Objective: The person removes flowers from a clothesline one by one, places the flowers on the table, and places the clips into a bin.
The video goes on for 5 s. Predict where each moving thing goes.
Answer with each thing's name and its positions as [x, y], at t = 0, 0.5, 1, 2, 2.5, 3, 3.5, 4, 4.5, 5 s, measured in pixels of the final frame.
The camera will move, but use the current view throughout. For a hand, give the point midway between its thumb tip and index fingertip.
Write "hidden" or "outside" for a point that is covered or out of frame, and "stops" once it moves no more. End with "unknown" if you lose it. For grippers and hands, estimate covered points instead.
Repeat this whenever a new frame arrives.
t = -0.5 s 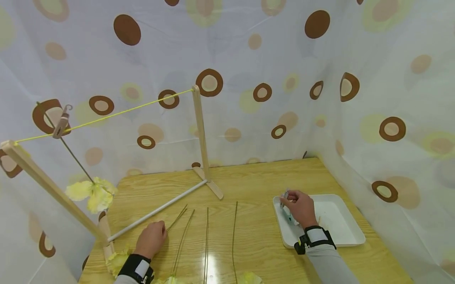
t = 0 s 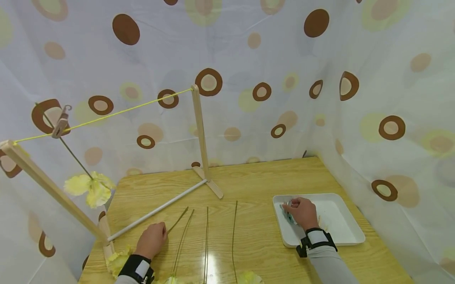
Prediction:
yellow flower with leafy stem: [167, 232] [167, 233] [159, 240] stops
left hand: [173, 230] [174, 230] [168, 223] [135, 188] [123, 181] [106, 170] [90, 164] [90, 156] stops
right hand: [290, 202] [290, 211] [286, 196] [219, 149] [190, 139] [154, 132] [123, 128] [103, 124] [85, 123] [75, 127]

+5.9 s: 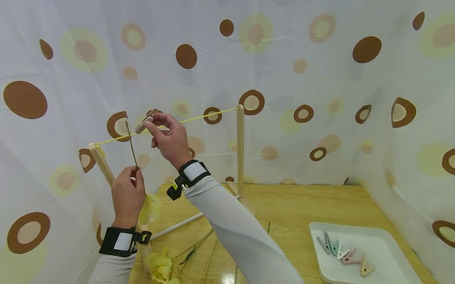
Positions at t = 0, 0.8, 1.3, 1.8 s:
yellow flower with thin stem: [136, 165] [191, 217] [196, 231] [198, 235]
brownish-pink clip: [145, 123] [259, 171] [305, 208] [329, 233]
left hand: [150, 169] [200, 216] [206, 230] [206, 234]
right hand: [157, 124] [264, 170] [308, 204] [330, 230]

